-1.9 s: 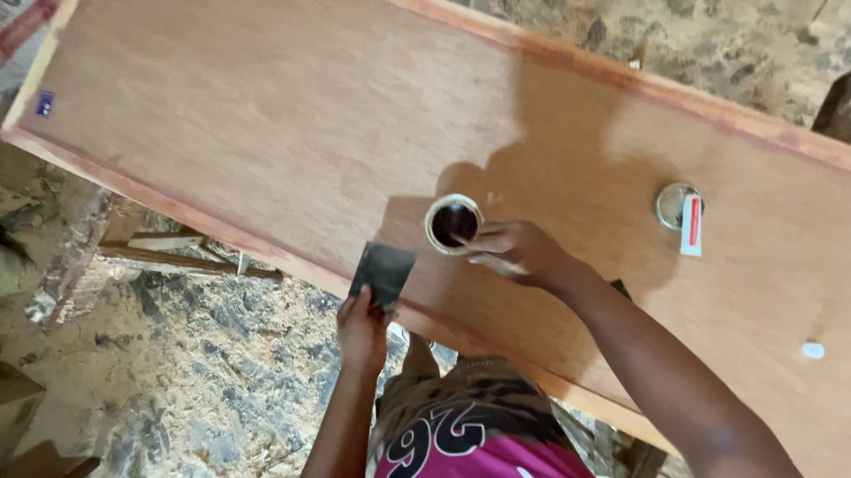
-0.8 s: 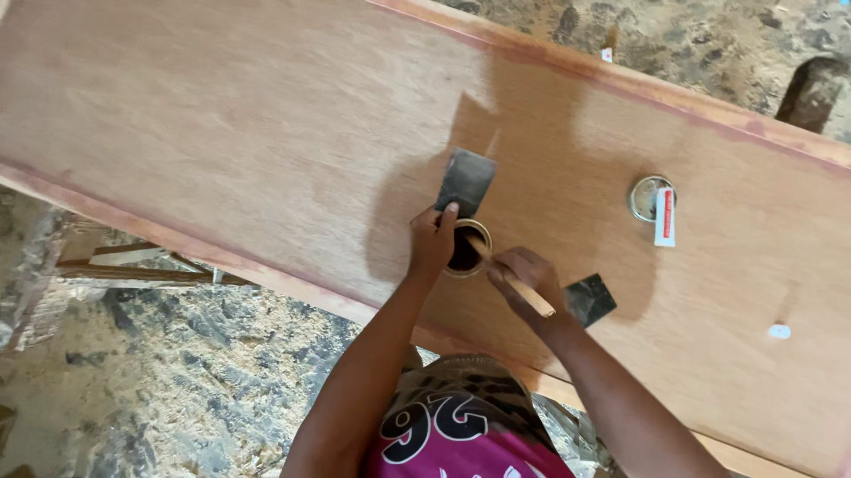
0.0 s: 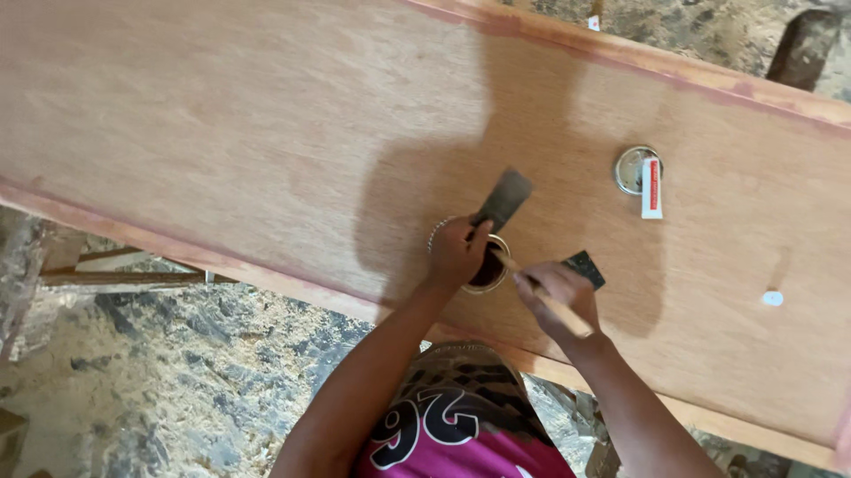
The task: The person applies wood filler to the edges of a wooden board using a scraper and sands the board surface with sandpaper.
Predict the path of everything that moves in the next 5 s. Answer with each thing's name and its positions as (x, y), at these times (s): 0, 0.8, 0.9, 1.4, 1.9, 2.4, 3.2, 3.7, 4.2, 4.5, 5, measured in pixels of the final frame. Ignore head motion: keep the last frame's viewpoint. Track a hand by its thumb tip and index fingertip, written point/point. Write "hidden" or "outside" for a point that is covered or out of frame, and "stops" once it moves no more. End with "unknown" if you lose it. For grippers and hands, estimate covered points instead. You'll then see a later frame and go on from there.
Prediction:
square metal scraper plate: (503, 200) (504, 202) (492, 197) (385, 181) (352, 241) (371, 260) (371, 301) (362, 304) (361, 304) (357, 311) (364, 304)
wooden stirring stick: (543, 295) (549, 278) (541, 271) (533, 242) (531, 213) (509, 215) (518, 280) (510, 302) (490, 329) (493, 325) (492, 321)
red and white filler can: (475, 259) (499, 265) (495, 267) (401, 267) (355, 315) stops
left hand: (489, 222)/(483, 225) (489, 221)/(483, 228) (477, 218)/(476, 222) (381, 201)/(391, 213) (337, 252)/(344, 243) (333, 268)/(344, 246) (326, 301)/(344, 275) (314, 305)/(331, 278) (312, 306)/(331, 277) (309, 310)/(326, 284) (316, 304)/(333, 279)
right hand: (515, 281)/(519, 277) (529, 262)/(522, 271) (529, 259)/(524, 262) (563, 228)/(554, 234) (580, 189)/(573, 200) (556, 186)/(540, 200) (562, 278)/(545, 256) (557, 315)/(539, 301) (598, 359)/(547, 327) (561, 342)/(540, 326) (567, 341)/(542, 328)

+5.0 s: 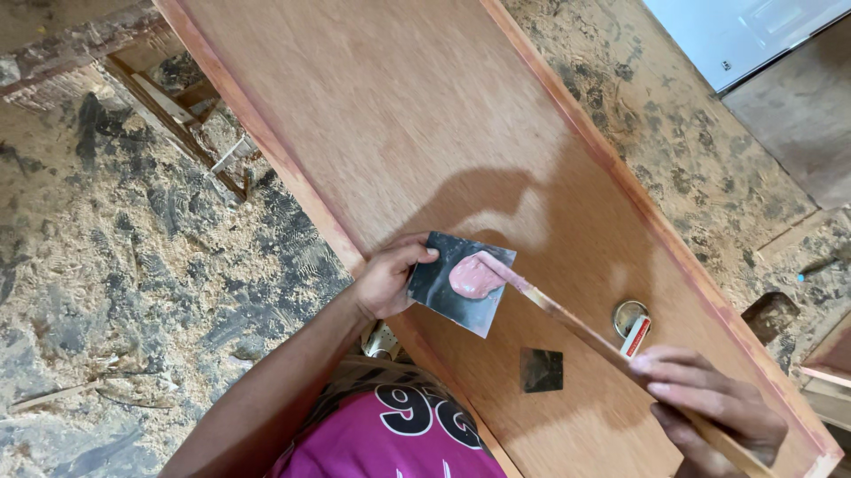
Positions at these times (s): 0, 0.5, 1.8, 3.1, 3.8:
square metal scraper plate: (461, 283) (458, 268) (443, 304) (447, 327) (397, 323)
wooden stirring stick: (614, 357) (595, 359) (507, 165) stops
small white and red tube: (636, 337) (636, 337) (636, 337) (542, 364) (418, 332)
left hand: (431, 253)/(454, 248) (432, 239)/(456, 239) (428, 288)/(446, 286) (425, 318)/(441, 308) (376, 320)/(387, 312)
right hand: (658, 406)/(657, 384) (638, 438)/(635, 416) (542, 371)/(551, 377) (526, 374)/(520, 357) (428, 342)/(422, 344)

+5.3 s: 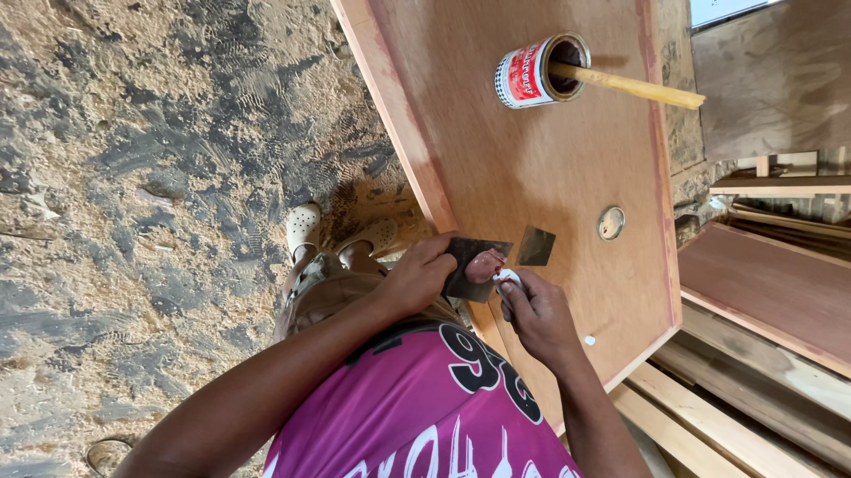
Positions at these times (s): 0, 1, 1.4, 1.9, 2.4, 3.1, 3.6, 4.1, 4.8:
square metal scraper plate: (476, 270) (478, 272) (482, 270) (501, 262) (456, 237) (409, 242) (394, 264) (397, 255) (378, 323)
dark metal scraper blade: (536, 246) (536, 246) (536, 246) (536, 246) (536, 246) (513, 265) hidden hidden (527, 251)
small white and red tube: (509, 281) (512, 282) (532, 298) (547, 299) (609, 252) hidden hidden hidden hidden
left hand: (450, 258)/(468, 251) (452, 260)/(471, 249) (457, 258)/(471, 246) (479, 253)/(490, 247) (435, 224)/(449, 211) (377, 254)/(379, 237) (360, 279)/(370, 269) (364, 267)/(369, 260) (338, 330)/(337, 315)
right hand: (504, 282)/(501, 293) (508, 285)/(502, 293) (508, 303)/(517, 297) (530, 301)/(527, 284) (601, 249)/(611, 250) (508, 264)/(524, 230) unknown

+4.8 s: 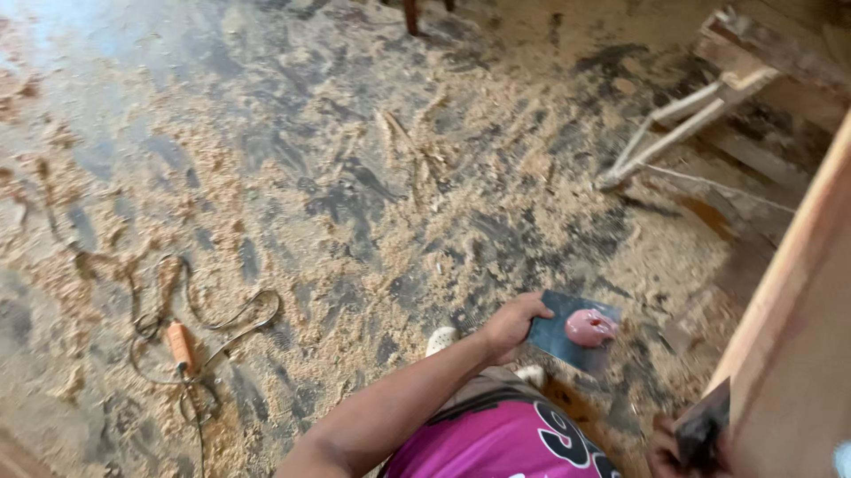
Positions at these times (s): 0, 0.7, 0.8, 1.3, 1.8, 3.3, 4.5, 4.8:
square metal scraper plate: (573, 332) (564, 306) (566, 303) (574, 303) (576, 306) (575, 312) stops
dark metal scraper blade: (702, 422) (654, 318) (640, 303) (618, 296) (611, 315) (610, 304) (615, 329) (617, 328)
left hand: (547, 308)/(557, 301) (542, 283)/(564, 285) (546, 284)/(567, 285) (559, 280)/(572, 289) (561, 282)/(567, 293) (561, 288)/(565, 302) (566, 281)/(575, 298) (564, 286)/(570, 302)
right hand: (744, 418)/(728, 413) (669, 345)/(663, 325) (664, 337)/(651, 310) (637, 345)/(623, 312) (639, 359)/(619, 323) (641, 358)/(625, 329) (639, 361)/(623, 334) (632, 368)/(619, 336)

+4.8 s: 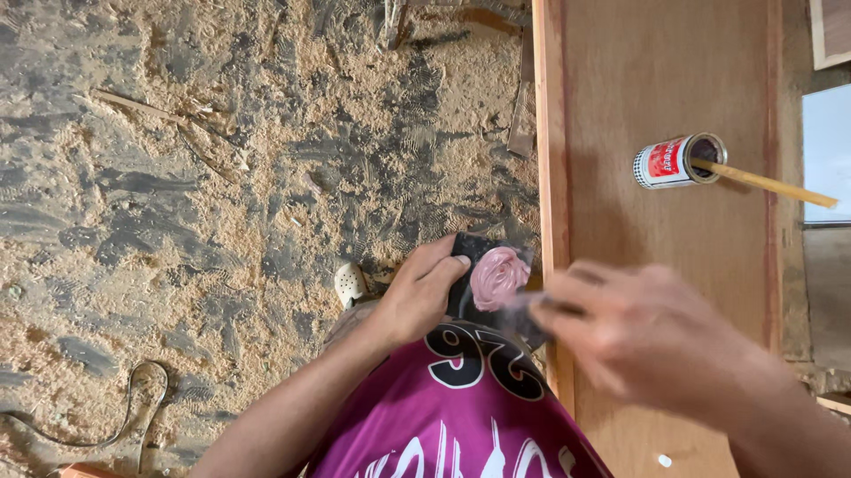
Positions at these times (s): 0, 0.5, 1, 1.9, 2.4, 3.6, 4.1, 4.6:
square metal scraper plate: (489, 280) (510, 291) (390, 269) (368, 262) (451, 251) (527, 283) (553, 307) (557, 338)
dark metal scraper blade: (527, 313) (545, 320) (412, 296) (388, 293) (489, 245) (557, 324) (662, 339) (660, 404)
left hand: (462, 258)/(476, 268) (482, 290)/(480, 271) (349, 277)/(368, 263) (328, 261)/(358, 238) (415, 230)/(441, 228) (509, 253)/(524, 260) (541, 274)/(552, 265) (570, 302)/(566, 310)
right hand: (557, 333)/(533, 306) (589, 325)/(544, 300) (458, 275)/(427, 268) (461, 274)/(436, 275) (540, 284)/(532, 270) (608, 371)/(594, 339) (673, 402)/(674, 380) (648, 449)/(651, 408)

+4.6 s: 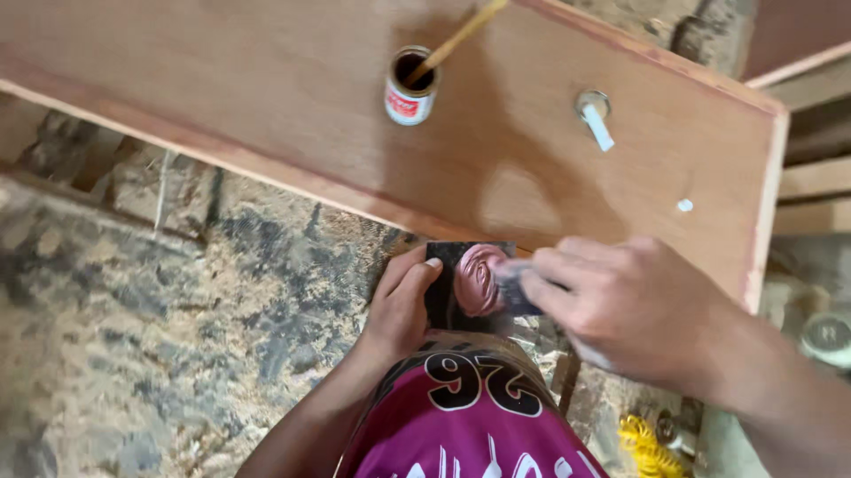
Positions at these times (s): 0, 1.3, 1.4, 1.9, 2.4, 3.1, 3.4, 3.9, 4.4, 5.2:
square metal scraper plate: (468, 285) (497, 328) (499, 330) (502, 334) (497, 331) (503, 339) (501, 339) (496, 329) (517, 315) (515, 297)
dark metal scraper blade: (519, 287) (530, 372) (557, 342) (551, 374) (548, 383) (549, 354) (547, 350) (580, 347) (585, 379) (605, 362)
left hand: (432, 269)/(446, 260) (477, 290)/(491, 290) (478, 292)/(490, 291) (480, 296)/(485, 291) (473, 295)/(479, 287) (481, 303)/(487, 297) (479, 301)/(487, 299) (471, 289)/(483, 284) (494, 278)/(509, 293) (487, 262)/(494, 280)
right hand: (553, 328)/(520, 299) (560, 392)/(545, 375) (580, 386)/(555, 364) (570, 403)/(558, 387) (582, 404)/(568, 387) (575, 408)/(557, 388) (571, 396)/(558, 378) (608, 384)/(589, 366) (583, 417)/(581, 367) (608, 384)/(618, 370)

